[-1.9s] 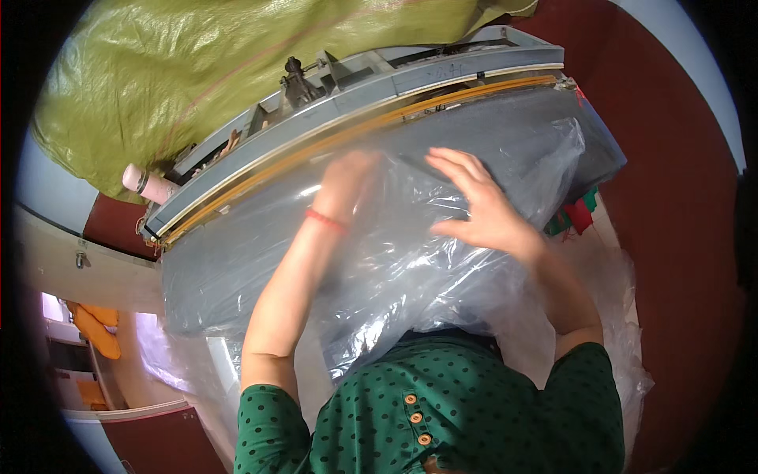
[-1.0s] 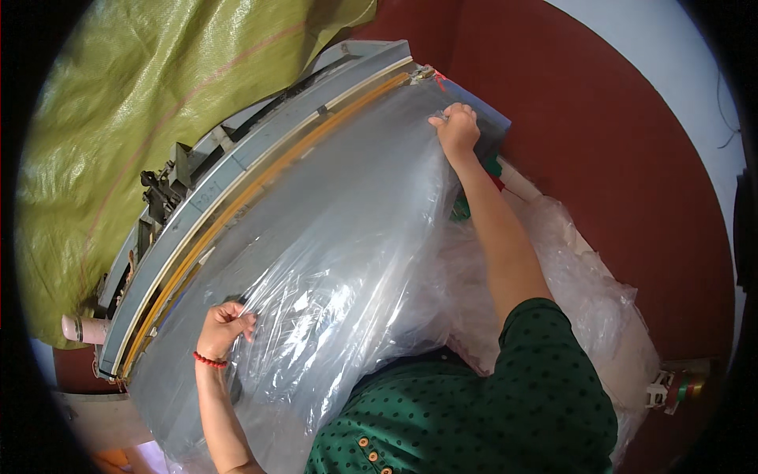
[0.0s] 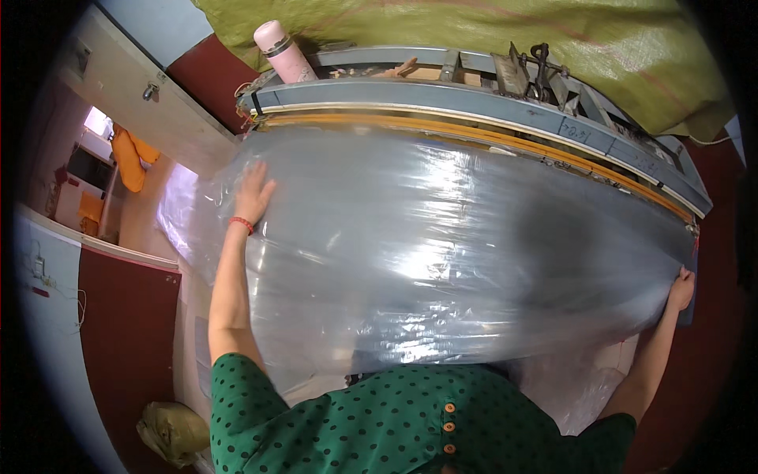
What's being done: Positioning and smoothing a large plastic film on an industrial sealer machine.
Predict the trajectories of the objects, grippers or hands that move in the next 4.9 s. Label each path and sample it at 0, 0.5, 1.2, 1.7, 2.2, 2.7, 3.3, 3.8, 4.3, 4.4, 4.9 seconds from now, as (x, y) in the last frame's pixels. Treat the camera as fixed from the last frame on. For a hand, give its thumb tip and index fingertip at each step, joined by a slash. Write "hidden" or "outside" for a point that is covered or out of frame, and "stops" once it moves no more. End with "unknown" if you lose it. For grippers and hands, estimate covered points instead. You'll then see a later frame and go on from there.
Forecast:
large clear plastic film: (420, 255) (426, 259) (485, 257) (505, 241) (477, 251) (410, 267) (435, 287) (434, 276) (477, 254) stops
left hand: (269, 180)/(260, 162) (341, 158)/(339, 153) (324, 116)/(327, 125) (307, 114)/(307, 122) (308, 122)/(307, 122) (280, 174)/(272, 166) (345, 217)/(330, 188) (321, 152)/(315, 151) (295, 119)/(297, 124) (297, 116)/(299, 122) (287, 120)/(287, 121)
right hand: (685, 267)/(686, 274) (693, 275)/(692, 280) (702, 246)/(701, 244) (682, 210)/(682, 215) (687, 200)/(691, 204) (565, 205)/(572, 207) (673, 280)/(674, 290) (675, 274)/(675, 283) (668, 201)/(667, 204) (668, 200)/(668, 204) (677, 206)/(678, 206)

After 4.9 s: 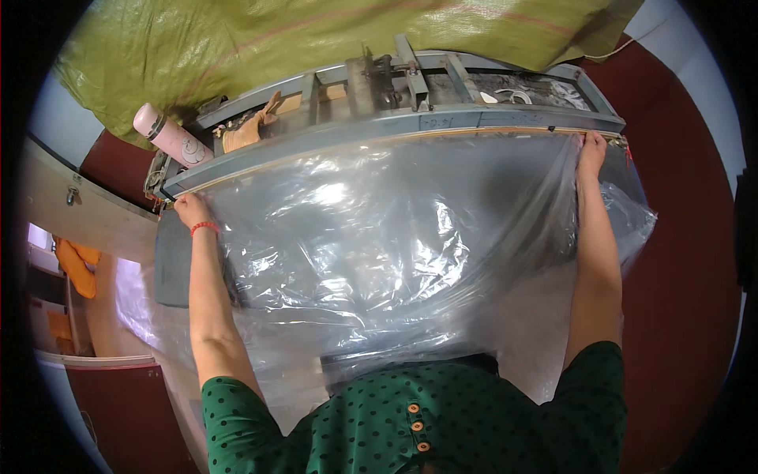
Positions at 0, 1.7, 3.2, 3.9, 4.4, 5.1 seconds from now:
large clear plastic film: (391, 255) (349, 323) (375, 300) (352, 299) (422, 275) (458, 270)
left hand: (188, 191)/(188, 191) (318, 203)/(296, 163) (289, 378)/(299, 378) (175, 226)/(165, 214) (187, 202)/(177, 203) (549, 322)/(555, 293)
right hand: (591, 131)/(592, 130) (386, 201)/(397, 201) (638, 212)/(638, 208) (641, 196)/(642, 197) (642, 209)/(643, 209) (628, 189)/(629, 193)

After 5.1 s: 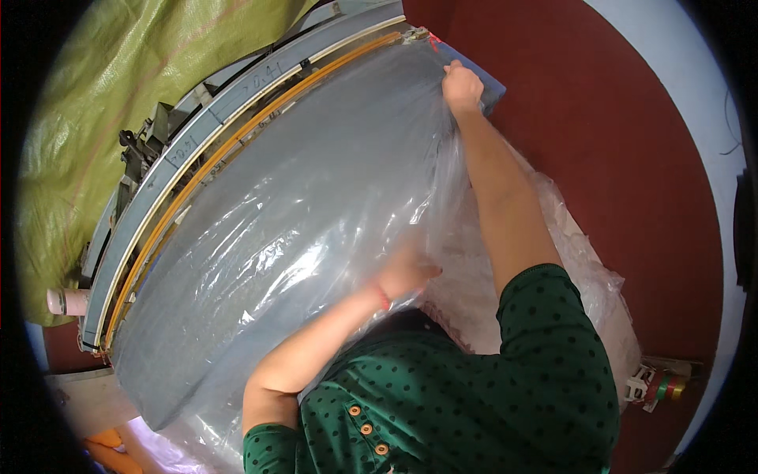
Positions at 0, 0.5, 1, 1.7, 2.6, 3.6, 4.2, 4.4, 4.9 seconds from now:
large clear plastic film: (332, 255) (332, 283) (337, 302) (236, 353) (257, 324) (263, 262) (262, 237) (262, 245) (227, 302)
left hand: (432, 250)/(418, 219) (177, 439)/(143, 386) (226, 427)/(201, 385) (146, 450)/(137, 440) (158, 353)/(144, 340) (115, 338)/(120, 339) (109, 338)/(115, 339) (112, 347)/(115, 342) (116, 343)/(116, 340)
right hand: (449, 67)/(455, 70) (458, 66)/(463, 69) (459, 64)/(467, 67) (456, 62)/(462, 63) (473, 64)/(478, 66) (426, 37)/(428, 42) (402, 37)/(407, 38) (410, 29)/(415, 30) (451, 33)/(454, 33)

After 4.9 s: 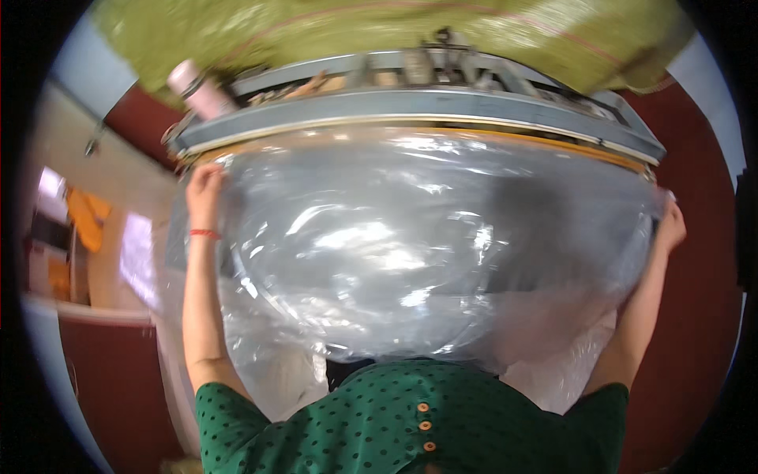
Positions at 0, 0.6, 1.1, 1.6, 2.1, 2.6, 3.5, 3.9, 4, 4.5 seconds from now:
large clear plastic film: (409, 255) (345, 316) (396, 315) (465, 279) (470, 275) (522, 291) (419, 310) (385, 280) (393, 274) (398, 285)
left hand: (218, 172)/(221, 170) (204, 263)/(201, 253) (209, 301)/(216, 295) (204, 190)/(195, 182) (357, 169)/(359, 167) (631, 271)/(629, 265) (258, 316)/(261, 303) (141, 223)/(138, 209) (262, 255)/(262, 224) (275, 229)/(268, 206)
right hand: (670, 202)/(670, 202) (281, 219)/(285, 205) (675, 243)/(672, 242) (664, 244)/(664, 251) (662, 238)/(662, 239) stops

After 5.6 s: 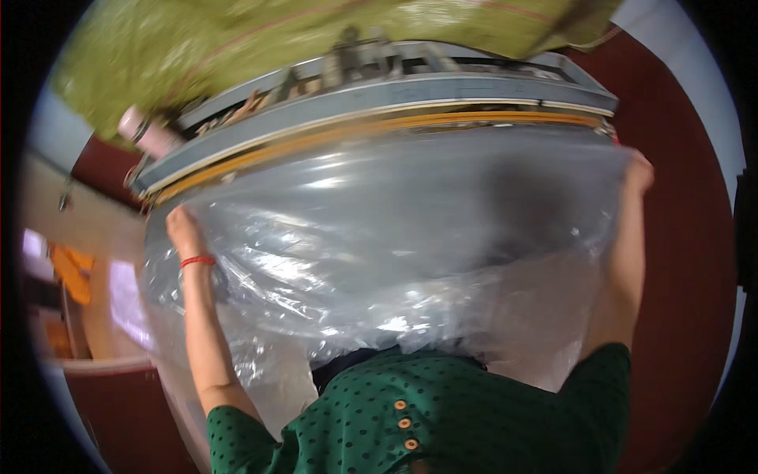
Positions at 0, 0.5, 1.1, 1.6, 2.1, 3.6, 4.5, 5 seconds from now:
large clear plastic film: (397, 255) (403, 228) (370, 257) (339, 285) (377, 289) (395, 241) (389, 289) (346, 316)
left hand: (186, 208)/(190, 212) (176, 186)/(179, 196) (171, 208)/(170, 206) (211, 263)/(200, 251) (265, 244)/(248, 225) (221, 162)/(220, 169) (311, 194)/(316, 200) (290, 228)/(289, 227)
right hand: (633, 154)/(631, 151) (602, 124)/(603, 129) (500, 68)/(506, 61) (491, 152)/(499, 155) (602, 184)/(607, 192) (565, 114)/(567, 121) (642, 175)/(650, 170) (316, 224)/(306, 214)

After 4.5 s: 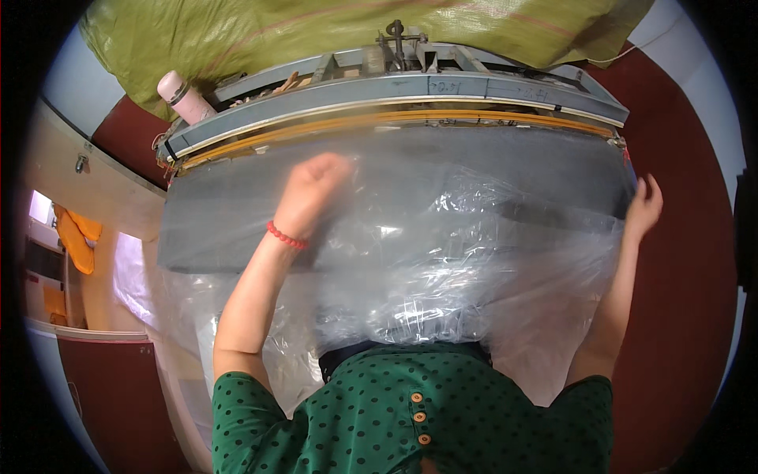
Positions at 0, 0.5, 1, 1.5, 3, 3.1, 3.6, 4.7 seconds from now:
large clear plastic film: (415, 261) (374, 282) (361, 256) (421, 262) (364, 276) (364, 251) (372, 250) (417, 236)
left hand: (350, 165)/(352, 173) (330, 192)/(328, 191) (284, 184)/(249, 159) (262, 179)/(249, 167) (88, 240)/(94, 237) (138, 194)/(132, 177) (236, 189)/(229, 168) (231, 151)/(236, 159)
right hand: (643, 179)/(651, 175) (354, 190)/(345, 182) (479, 120)/(473, 116) (633, 196)/(634, 190) (627, 179)/(629, 183) (633, 184)/(635, 189) (632, 185)/(634, 190) (646, 162)/(642, 160)

